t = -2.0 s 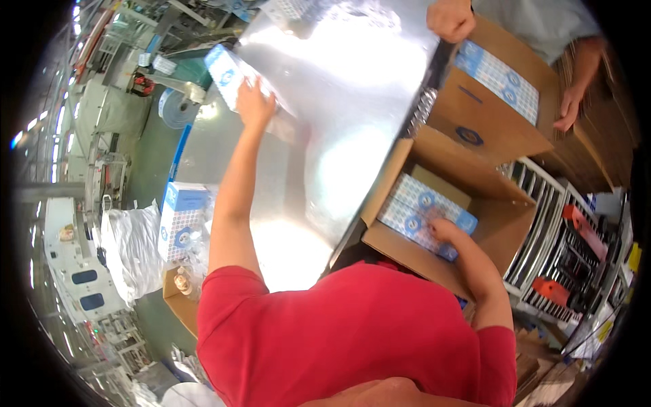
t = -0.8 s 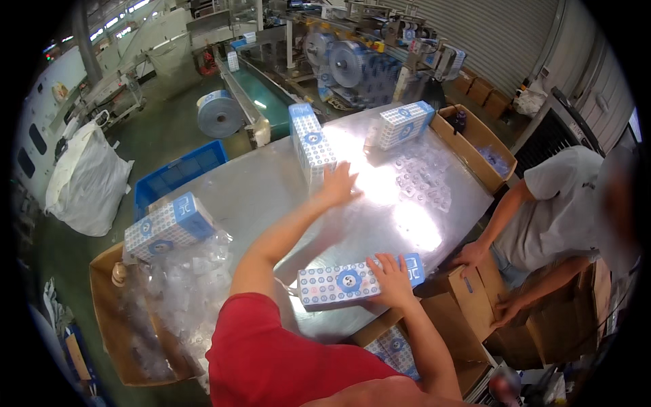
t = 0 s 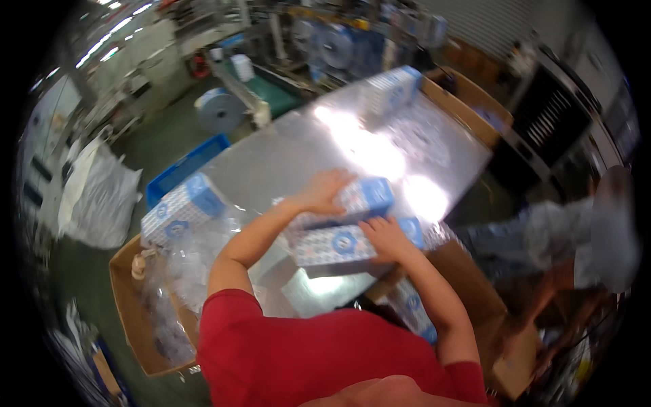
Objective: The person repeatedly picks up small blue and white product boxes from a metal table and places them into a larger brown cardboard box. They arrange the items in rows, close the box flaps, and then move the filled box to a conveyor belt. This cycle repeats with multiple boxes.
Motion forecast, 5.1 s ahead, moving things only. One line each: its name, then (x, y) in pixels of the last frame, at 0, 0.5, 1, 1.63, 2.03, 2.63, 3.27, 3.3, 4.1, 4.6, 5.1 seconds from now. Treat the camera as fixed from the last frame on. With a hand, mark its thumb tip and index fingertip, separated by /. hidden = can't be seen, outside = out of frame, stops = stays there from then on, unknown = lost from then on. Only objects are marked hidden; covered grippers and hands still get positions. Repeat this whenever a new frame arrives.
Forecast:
blue and white product box: (351, 244) (519, 344) (517, 331) (425, 298) (433, 293) (433, 293) (433, 293) (433, 293) hidden hidden hidden
blue and white product box: (336, 203) (394, 225) (392, 319) (400, 332) (408, 328) stops
blue and white product box: (242, 67) (242, 67) (242, 67) (242, 67) (242, 67) (368, 206) (367, 253) (367, 253) (465, 288) (516, 347) (453, 292)
blue and white product box: hidden hidden hidden (282, 78) (282, 78) (282, 78) (323, 133) (328, 138) (388, 216) (434, 306) (447, 315)
left hand: (340, 208)/(355, 177) (371, 235)/(400, 223) (401, 325)/(410, 317) (394, 324)/(397, 317) (377, 192)/(377, 174) (332, 229)/(347, 202) (348, 147)/(343, 141) (349, 153)/(346, 148) (364, 222)/(392, 202) (432, 307)/(448, 297) (425, 309)/(443, 301)
right hand: (372, 257)/(361, 224) (500, 377)/(500, 359) (474, 366)/(490, 351) (424, 305)/(420, 288) (416, 312)/(418, 296) (384, 245)/(379, 210) (373, 265)/(367, 233) (376, 263)/(368, 234) (476, 354)/(513, 316) (500, 381)/(508, 364) (438, 311)/(459, 287)

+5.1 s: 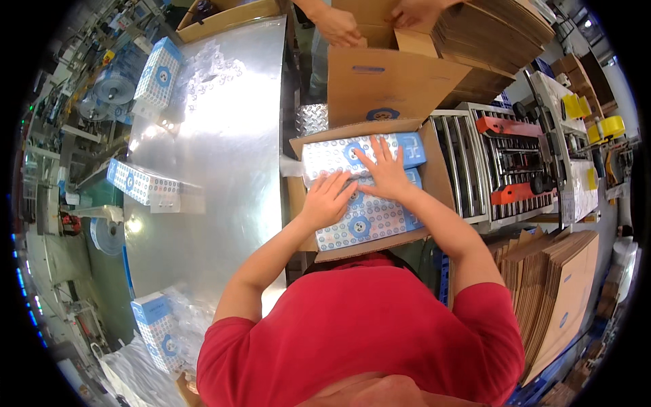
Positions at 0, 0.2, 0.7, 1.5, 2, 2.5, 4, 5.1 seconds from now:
brown cardboard box: (366, 191) (366, 191) (391, 185) (403, 179) (421, 176) (530, 147) hidden hidden
brown cardboard box: hidden hidden (566, 299) (566, 299) (566, 299) (566, 299) (511, 239) (531, 260)
blue and white product box: (361, 156) (354, 163) (375, 158) hidden hidden hidden hidden hidden
blue and white product box: (366, 191) (358, 194) (379, 189) hidden hidden hidden hidden hidden
left hand: (346, 202)/(352, 181) (323, 193)/(318, 171) (325, 193)/(308, 179) (376, 136)/(379, 123) (344, 183)/(327, 177) (463, 151)/(443, 138) (427, 201)/(432, 193) (246, 212)/(238, 210)
right hand: (362, 187)/(356, 152) (355, 196)/(351, 164) (407, 212)/(410, 175) (413, 188)/(447, 165) (421, 170)/(441, 161) (489, 148)/(501, 136) (463, 290)/(491, 289) (489, 254)/(481, 246)

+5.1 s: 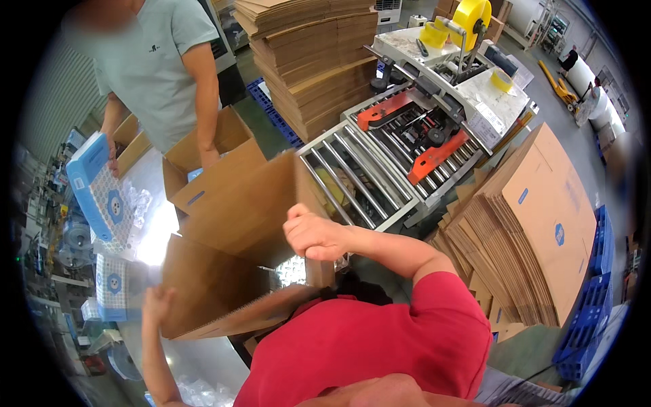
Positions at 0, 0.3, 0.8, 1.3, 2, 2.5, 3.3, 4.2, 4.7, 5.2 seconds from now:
brown cardboard box: (244, 254) (221, 275) (224, 257) (315, 222) (292, 222) (289, 229) (262, 240) (280, 226) (285, 217) (254, 244)
blue and white product box: hidden hidden hidden hidden hidden (82, 309) (82, 309) (140, 294) (201, 284) (191, 294)
blue and white product box: hidden hidden hidden hidden hidden hidden (69, 320) (69, 320) (108, 303) (130, 323)
left hand: (166, 292)/(164, 293) (201, 304)/(201, 292) (203, 280)/(175, 253) (240, 268)/(247, 266) (244, 262)/(231, 243) (255, 269)/(242, 263) (200, 280)/(199, 275) (180, 310)/(178, 311) (119, 288)/(119, 289) (148, 320)/(133, 310)
right hand: (306, 258)/(312, 252) (238, 318)/(209, 307) (205, 207)/(213, 191) (367, 187)/(360, 190) (345, 203)/(340, 184) (333, 212)/(328, 202) (294, 225)/(290, 214) (293, 220)/(277, 187) (266, 183)/(267, 170) (177, 296)/(167, 307)

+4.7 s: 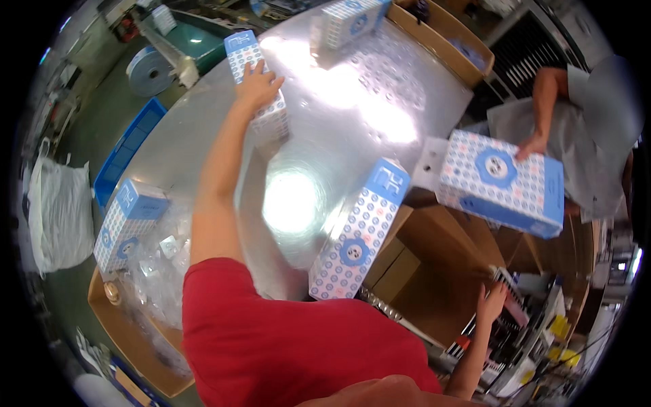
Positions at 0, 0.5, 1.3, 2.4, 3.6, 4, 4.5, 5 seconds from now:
brown cardboard box: (432, 275) (418, 276) stops
blue and white product box: (358, 232) (343, 227) (481, 323) (392, 263) (396, 275) stops
blue and white product box: (256, 83) (308, 225) (477, 296) (380, 293) stops
clear plastic adhesive hooks: hidden hidden hidden hidden (186, 224) (156, 236) (188, 249) (307, 250)
left hand: (278, 82)/(273, 78) (289, 196)/(293, 165) (411, 278)/(452, 253) (201, 231)/(180, 208) (190, 219)/(183, 200) (150, 234)/(140, 219) (182, 238)/(170, 218) (295, 234)/(296, 213)
right hand: (482, 285)/(491, 283) (353, 234)/(331, 226) (478, 339)/(480, 322) (393, 280)/(393, 256) (396, 284)/(395, 268) (396, 283)/(394, 272) (362, 264)/(358, 250) (348, 236)/(350, 235)

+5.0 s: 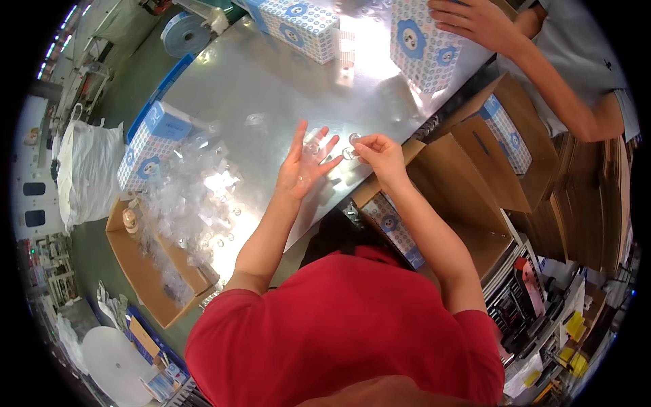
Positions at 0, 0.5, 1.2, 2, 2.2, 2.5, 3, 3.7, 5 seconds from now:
clear plastic adhesive hooks: (312, 158) (344, 152) (320, 155) (324, 178) (340, 182) (358, 187) (363, 179) hidden hidden
left hand: (299, 137)/(305, 121) (333, 135)/(346, 125) (318, 142)/(331, 131) (319, 160)/(339, 161) (332, 160)/(351, 165) (352, 164)/(368, 175) (366, 184)/(374, 180) (297, 150)/(298, 149) (277, 106)/(281, 88)
right hand: (354, 144)/(356, 144) (367, 148)/(366, 135) (400, 188)/(398, 183) (376, 201)/(379, 195) (358, 194)/(359, 178) (379, 194)/(376, 186) (404, 192)/(403, 188) (388, 240)/(388, 240) (377, 233)/(382, 230)

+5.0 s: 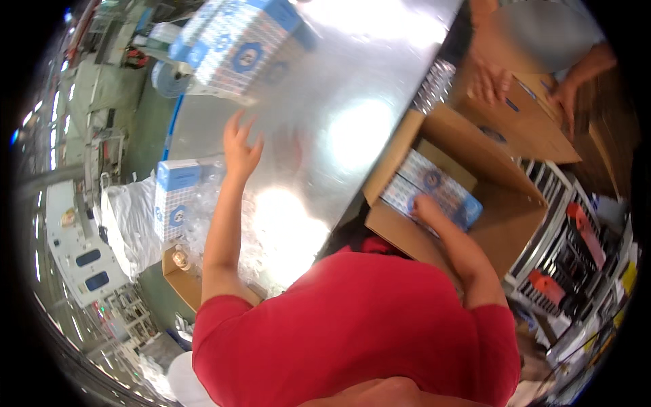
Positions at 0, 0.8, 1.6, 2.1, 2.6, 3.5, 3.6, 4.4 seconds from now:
blue and white product box: (247, 49) (264, 119) (557, 206) (557, 285) (459, 171) (454, 160) stops
blue and white product box: (212, 36) (212, 36) (272, 135) (462, 232) (434, 226) (420, 212) stops
blue and white product box: hidden (236, 37) (236, 37) (236, 37) (236, 37) (264, 58) (257, 67) (324, 163)
blue and white product box: hidden (206, 21) (206, 21) (206, 21) (206, 21) (263, 16) (253, 30) (301, 107)
left hand: (256, 134)/(251, 117) (267, 74)/(260, 36) (279, 141)/(309, 105) (452, 240)/(482, 215) (423, 221)/(422, 210) outside outside/(248, 8) (284, 123)/(286, 92)
right hand: (412, 212)/(416, 208) (337, 136)/(307, 99) (565, 258)/(561, 226) (557, 298)/(558, 270) (467, 176)/(459, 157) (413, 173)/(418, 146) (414, 171)/(415, 149) (315, 187)/(271, 172)

